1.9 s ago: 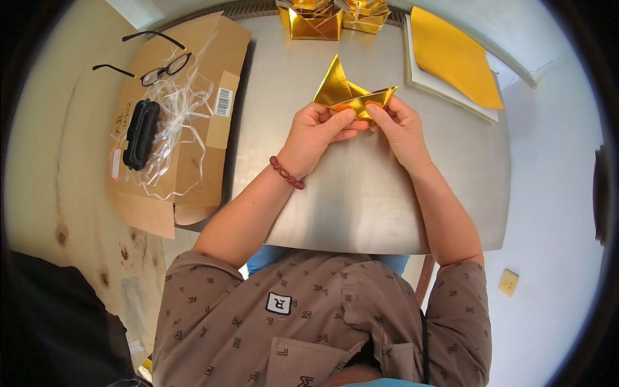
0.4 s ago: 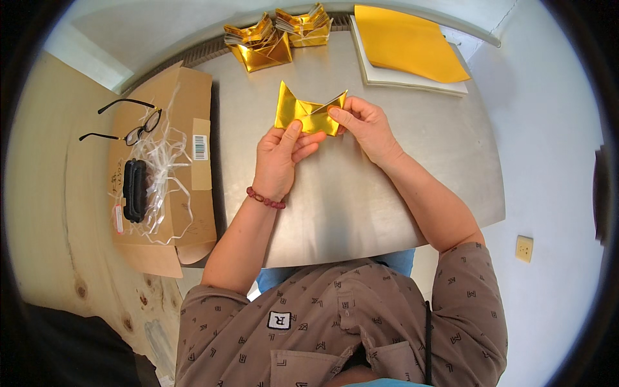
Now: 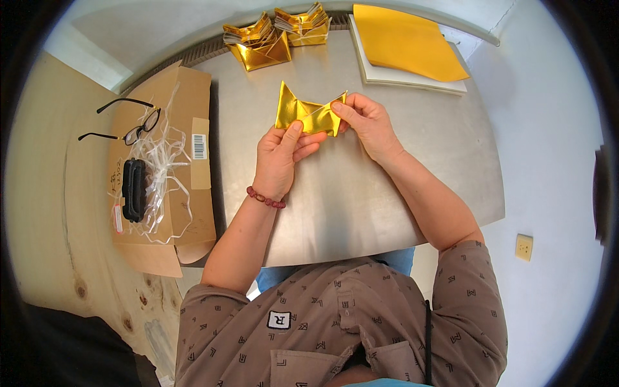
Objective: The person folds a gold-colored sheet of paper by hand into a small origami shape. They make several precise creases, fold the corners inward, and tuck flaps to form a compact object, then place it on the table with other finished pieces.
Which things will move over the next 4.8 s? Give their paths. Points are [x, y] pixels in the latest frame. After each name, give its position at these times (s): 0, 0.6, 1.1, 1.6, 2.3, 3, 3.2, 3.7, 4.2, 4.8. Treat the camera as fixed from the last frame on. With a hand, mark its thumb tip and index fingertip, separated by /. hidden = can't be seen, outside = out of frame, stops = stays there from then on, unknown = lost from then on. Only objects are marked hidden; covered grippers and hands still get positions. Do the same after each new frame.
gold paper origami ingot: [309, 115] [310, 116] [306, 115] [305, 113] [304, 113] [309, 114] [313, 117] [315, 115] [320, 118] [314, 129]
left hand: [296, 121]/[307, 120] [298, 120]/[308, 121] [287, 116]/[296, 124] [287, 114]/[295, 124] [285, 115]/[292, 123] [292, 116]/[302, 118] [297, 118]/[306, 118] [300, 116]/[312, 116] stops
right hand: [333, 104]/[335, 114] [343, 97]/[340, 108] [333, 110]/[333, 118] [328, 118]/[326, 122] [324, 131]/[329, 132] [346, 104]/[341, 110] [354, 97]/[353, 92] [328, 127]/[335, 121] [334, 125]/[342, 123] [322, 142]/[324, 128]

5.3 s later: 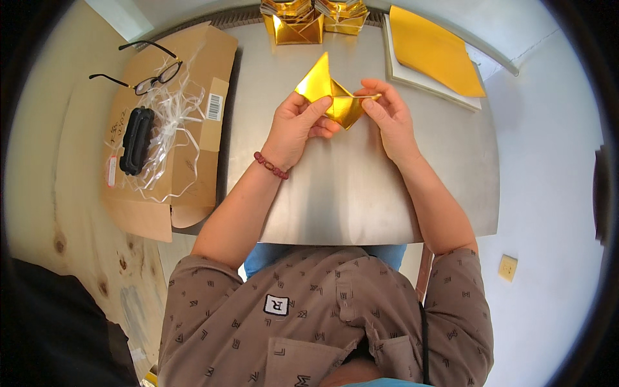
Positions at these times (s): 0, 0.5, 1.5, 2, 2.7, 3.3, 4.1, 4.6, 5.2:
gold paper origami ingot: [333, 99] [331, 99] [329, 98] [324, 96] [328, 100] [353, 116] [333, 96] [331, 100] [332, 102]
left hand: [326, 99]/[328, 94] [340, 114]/[340, 106] [346, 119]/[344, 114] [343, 116]/[338, 109] [350, 120]/[345, 110] [324, 119]/[356, 123] [327, 97]/[334, 95] [340, 110]/[343, 102] [351, 126]/[351, 118]
right hand: [358, 100]/[357, 91] [350, 107]/[351, 108] [355, 96]/[360, 109] [346, 103]/[347, 112] [361, 92]/[362, 107] [368, 98]/[355, 91] [358, 100]/[353, 99] [347, 110]/[354, 114] [346, 108]/[356, 120]

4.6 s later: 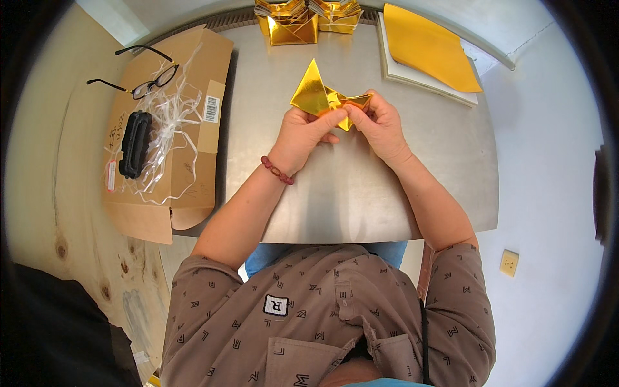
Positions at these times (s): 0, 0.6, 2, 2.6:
gold paper origami ingot: [327, 100] [328, 101] [319, 61] [301, 39]
left hand: [337, 109]/[339, 100] [348, 125]/[347, 117] [292, 82]/[320, 95] unknown
right hand: [343, 109]/[351, 112] [342, 107]/[353, 119] [336, 63]/[336, 64] [319, 43]/[325, 36]

